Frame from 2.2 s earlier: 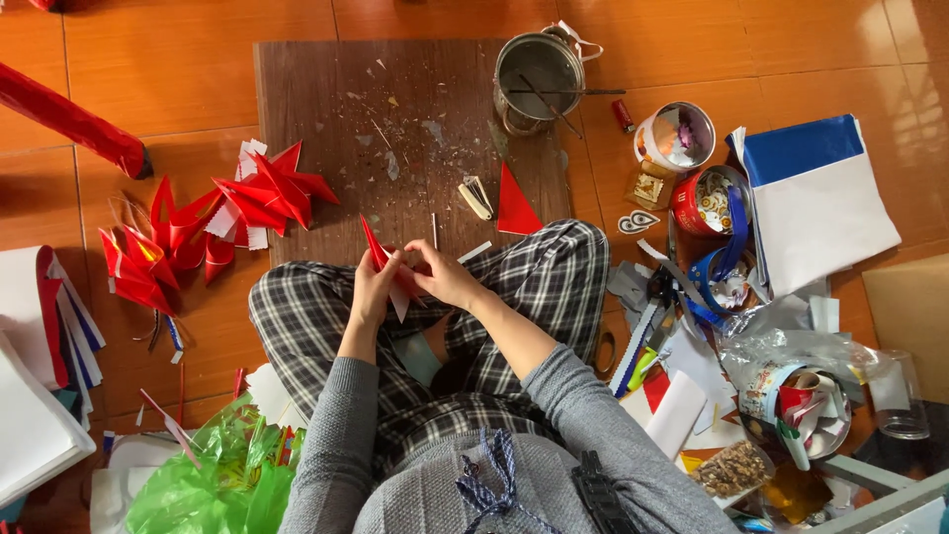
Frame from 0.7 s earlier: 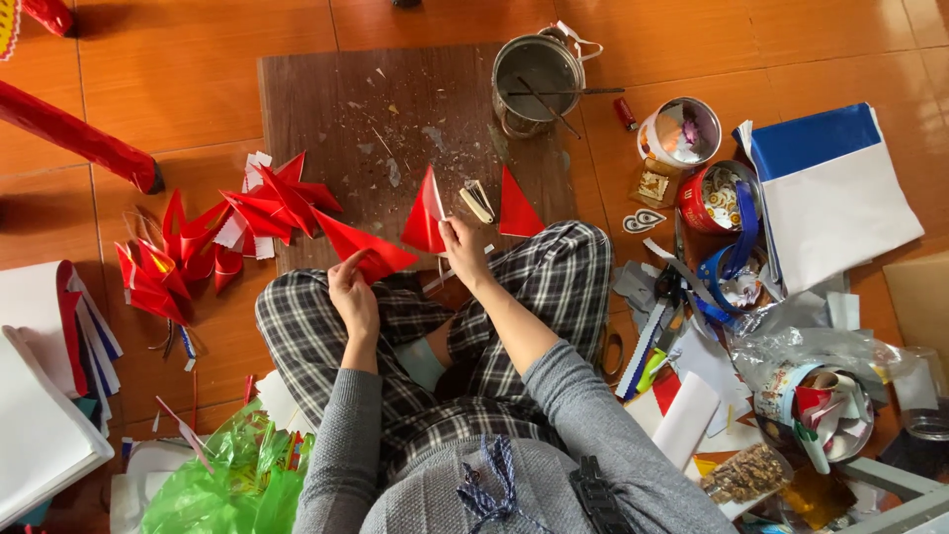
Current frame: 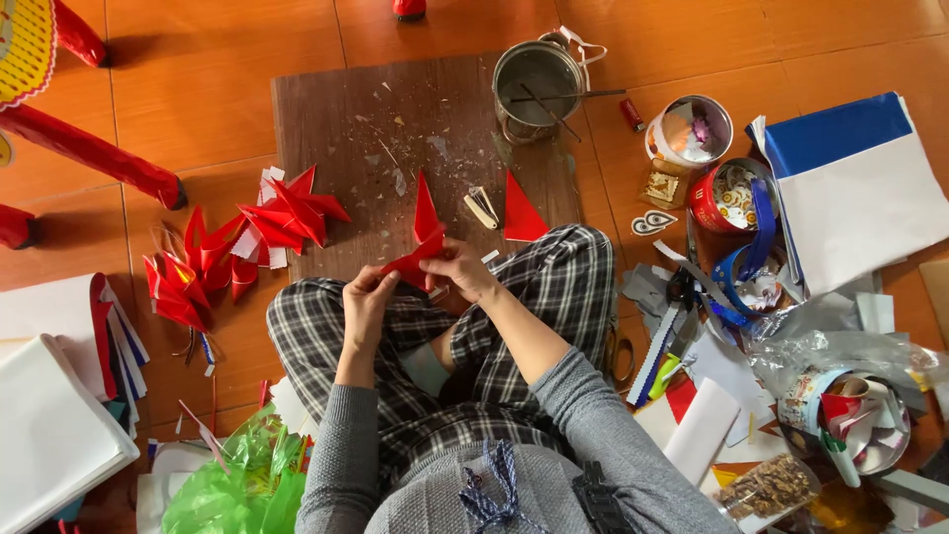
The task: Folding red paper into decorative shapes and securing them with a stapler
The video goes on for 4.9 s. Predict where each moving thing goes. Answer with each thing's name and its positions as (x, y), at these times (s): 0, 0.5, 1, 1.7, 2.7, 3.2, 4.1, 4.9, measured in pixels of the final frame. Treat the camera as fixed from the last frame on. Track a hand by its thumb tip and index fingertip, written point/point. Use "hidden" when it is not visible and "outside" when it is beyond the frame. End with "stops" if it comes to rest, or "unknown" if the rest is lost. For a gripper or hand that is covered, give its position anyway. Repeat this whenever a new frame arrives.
cream stapler: (480, 208) (480, 208) (480, 208) (480, 208) (452, 205) (437, 203) hidden (451, 234)
red paper piece: (414, 263) (423, 270) (418, 280) (406, 265) (391, 216) (400, 215) (439, 232) (279, 211)
left hand: (401, 271)/(397, 268) (399, 267)/(405, 264) (407, 273)/(409, 273) (413, 271)/(408, 250) (381, 249)/(387, 250) (381, 244)/(385, 243) (423, 276)/(416, 243) (304, 226)/(264, 216)
right hand: (416, 261)/(416, 251) (435, 253)/(429, 253) (428, 273)/(421, 270) (408, 290)/(411, 280) (443, 201)/(436, 196) (434, 215)/(439, 195) (404, 265)/(410, 251) (443, 242)/(446, 228)

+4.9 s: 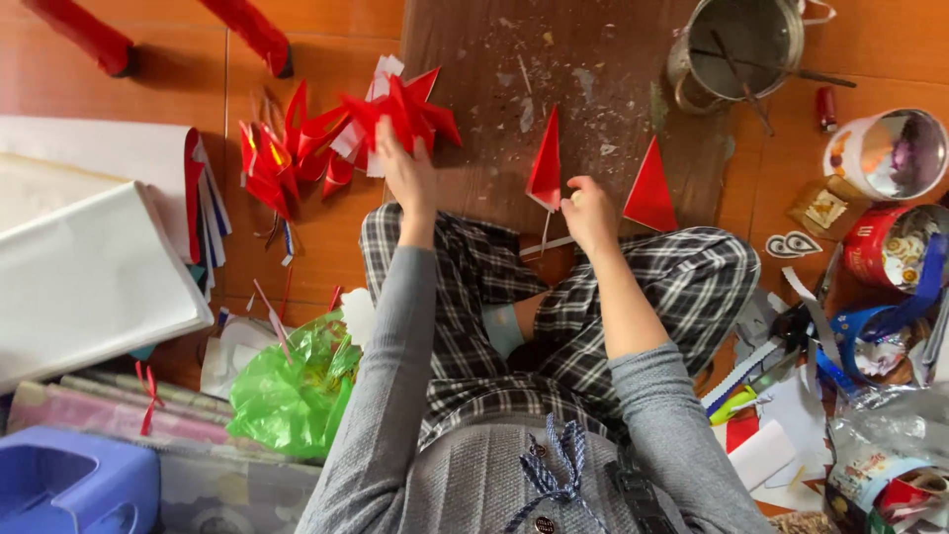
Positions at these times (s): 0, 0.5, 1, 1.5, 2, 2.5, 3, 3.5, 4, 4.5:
cream stapler: (575, 196) (572, 205) (567, 217) (582, 238) (589, 240) (589, 250) (591, 254) (583, 257) (559, 221) (576, 214)
red paper piece: (546, 166) (537, 164) (540, 209) (551, 195) (570, 182) (562, 215) (555, 208) (545, 202) (535, 186) (556, 170)
left hand: (417, 137)/(381, 115) (526, 192)/(525, 190) (531, 217)/(534, 207) (531, 211)/(523, 203) (531, 184)/(535, 181) (534, 207)/(542, 206) (524, 202)/(529, 199) (546, 217)/(548, 200) (530, 211)/(540, 183) (536, 218)/(538, 215)
right hand: (562, 201)/(569, 185) (543, 201)/(555, 199) (535, 213)/(535, 187) (574, 190)/(578, 184) (590, 187)/(587, 181) (579, 204)/(577, 203) (584, 214)/(575, 206) (562, 222)/(566, 215) (522, 231)/(526, 220) (545, 209)/(556, 188)

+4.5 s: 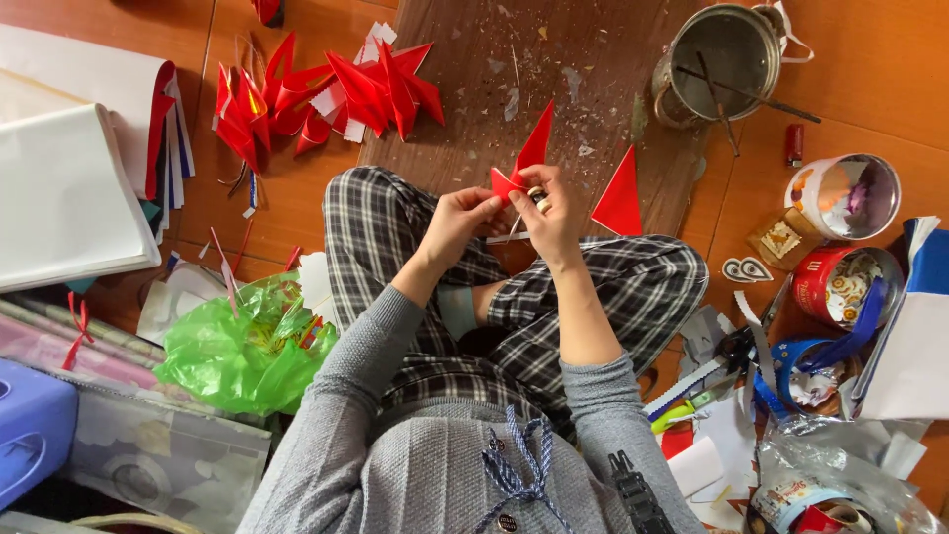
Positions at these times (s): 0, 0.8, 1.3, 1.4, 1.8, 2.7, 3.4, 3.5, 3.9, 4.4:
cream stapler: (540, 200) (568, 171) (543, 187) (516, 192) (489, 208) (521, 187) (567, 175) stops
red paper piece: (526, 154) (534, 181) (505, 168) (505, 164) (515, 187) (463, 109) (438, 81) (439, 65) (401, 94) hidden
left hand: (502, 199)/(505, 198) (502, 197)/(507, 206) (477, 186)/(480, 190) (472, 182)/(474, 181) (474, 197)/(476, 189) (444, 155)/(443, 145) (420, 143)/(405, 114) (378, 131)/(355, 111) (373, 121)/(359, 108) (411, 127)/(410, 113)
right hand: (510, 189)/(523, 170) (523, 186)/(567, 141) (552, 168)/(542, 161) (510, 195)/(515, 181) (478, 213)/(484, 198) (511, 196)/(517, 180) (429, 113)/(428, 124) (422, 98)/(419, 104) (398, 131)/(403, 136) (431, 108)/(433, 99)

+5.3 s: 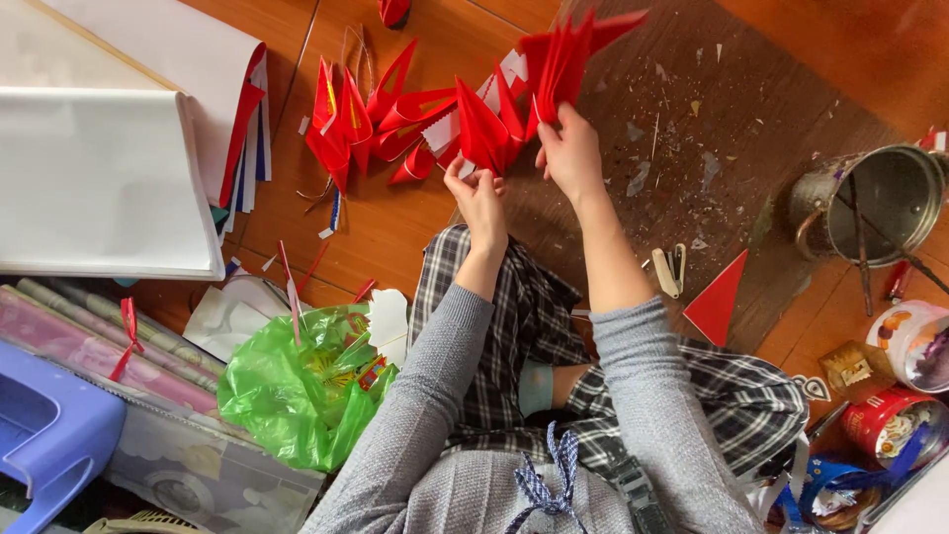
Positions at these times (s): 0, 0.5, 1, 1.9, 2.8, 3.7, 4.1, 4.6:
bunch of folded red paper cones: (555, 74) (585, 70) (531, 128) (611, 136) (569, 214) (536, 196) (536, 194) (516, 179)
flat notched red paper pieces: (611, 30) (588, 35) stops
red and white paper triangle: (718, 303) (718, 303) (718, 303) (718, 303) (718, 303) (720, 297) (727, 297) (627, 247)
left hand: (488, 174)/(463, 160) (493, 174)/(453, 157) (496, 175)/(472, 152) (540, 193)/(537, 187) (587, 213)/(584, 195) (558, 162)/(556, 156) (560, 163)/(549, 140) (605, 265)/(603, 255)
right hand: (540, 127)/(541, 121) (559, 116)/(555, 113) (522, 169)/(523, 166) (589, 182)/(592, 178) (544, 262)/(547, 247) (713, 318)/(759, 297) (729, 317)/(737, 309) (628, 269)/(641, 284)

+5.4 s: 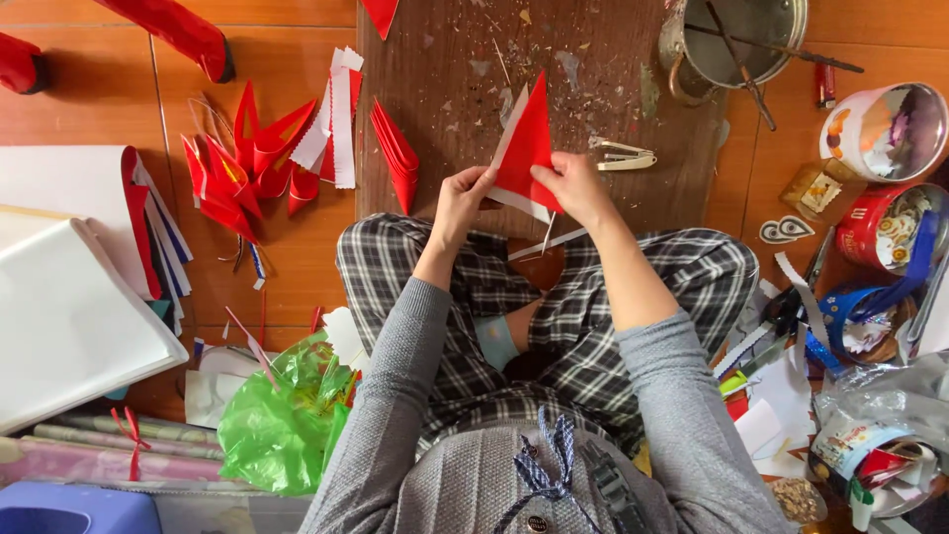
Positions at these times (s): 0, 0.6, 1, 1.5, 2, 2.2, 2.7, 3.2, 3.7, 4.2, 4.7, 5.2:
red and white paper triangle: (529, 148) (578, 144) (505, 176) (500, 194) (495, 191) (493, 195) (481, 200) (485, 208) (493, 206) (478, 243) (539, 263) (547, 314)
brass-handled scissors: hidden hidden hidden hidden hidden hidden hidden hidden hidden (746, 390) (709, 350) (624, 434)
left hand: (497, 169)/(504, 171) (484, 164)/(490, 162) (506, 179)/(506, 163) (490, 162)/(480, 164) (476, 172)/(470, 138) (471, 167)/(466, 138) (478, 161)/(465, 143) (462, 152)/(463, 162) (478, 153)/(484, 161) (495, 217)/(480, 218) (576, 256)/(546, 244) (598, 319)/(568, 300)
right hand: (525, 170)/(535, 181) (586, 158)/(574, 181) (520, 195)/(524, 219) (496, 201)/(497, 206) (512, 187)/(516, 164) (514, 193)/(518, 164) (498, 201)/(505, 172) (503, 189)/(500, 194) (521, 197)/(523, 199) (692, 295)/(694, 291) (682, 350)/(714, 332) (600, 417)/(594, 364)

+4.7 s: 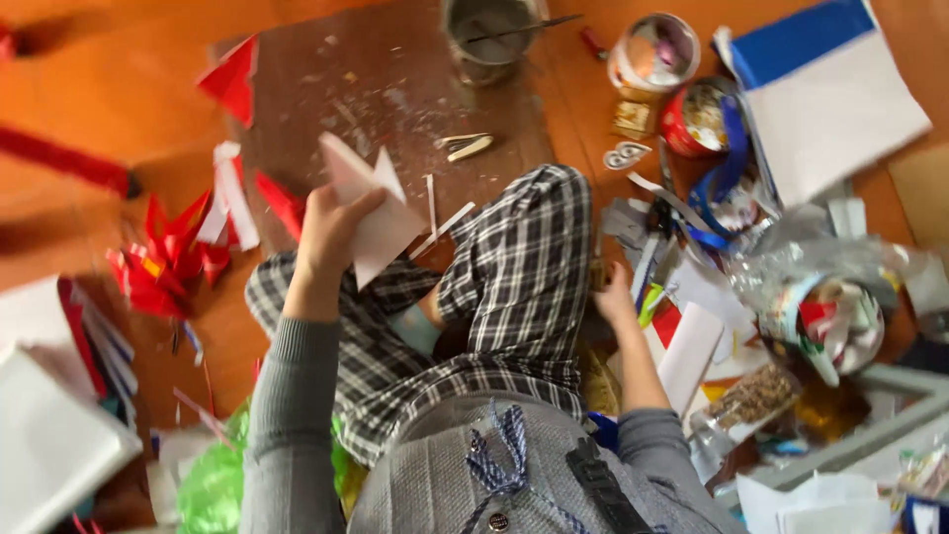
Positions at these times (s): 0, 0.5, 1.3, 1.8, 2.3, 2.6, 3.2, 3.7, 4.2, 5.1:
red and white paper triangle: (371, 212) (344, 219) (329, 243) (306, 241) (324, 239) (335, 240) (349, 244) (369, 258) (379, 274) (384, 271)
brass-handled scissors: (599, 267) (463, 303) (389, 310) (387, 310) (383, 305) (379, 307) (393, 296) (394, 291) (390, 291) (399, 277)
left hand: (389, 193)/(370, 196) (370, 199)/(355, 202) (358, 228)/(345, 226) (332, 216)/(320, 218) (337, 217)/(329, 220) (351, 223)/(340, 227) (364, 223)/(349, 232) (385, 242)/(377, 241) (401, 259)/(390, 256) (405, 242)/(401, 243)
right hand: (586, 281)/(608, 257) (464, 314)/(458, 283) (406, 322)/(398, 266) (398, 323)/(393, 277) (395, 317)/(394, 277) (391, 313)/(390, 276) (400, 307)/(400, 265) (400, 296)/(397, 270) (406, 295)/(397, 268) (409, 283)/(401, 267)

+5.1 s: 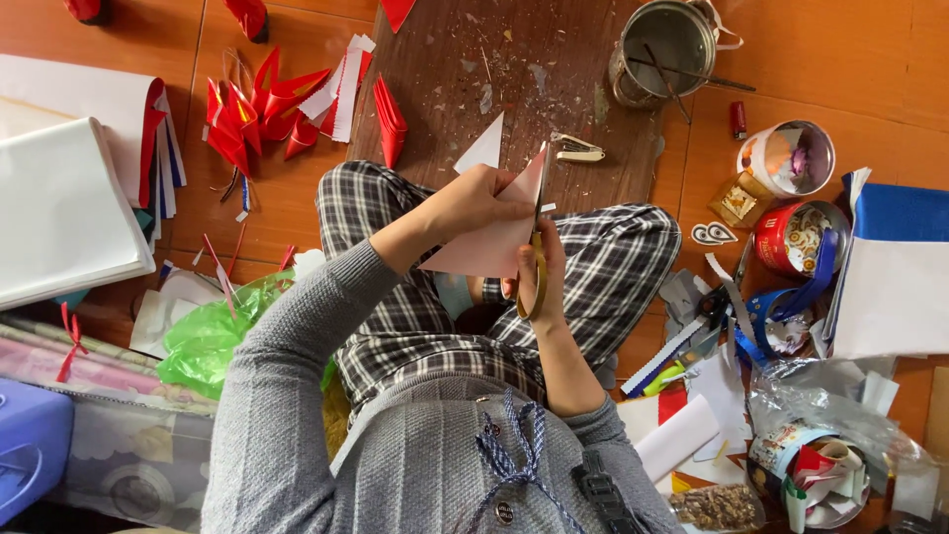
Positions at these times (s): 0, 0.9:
red and white paper triangle: (497, 227) (464, 172)
left hand: (533, 211)/(524, 210) (465, 150)/(469, 152)
right hand: (526, 250)/(514, 232) (698, 291)/(705, 289)

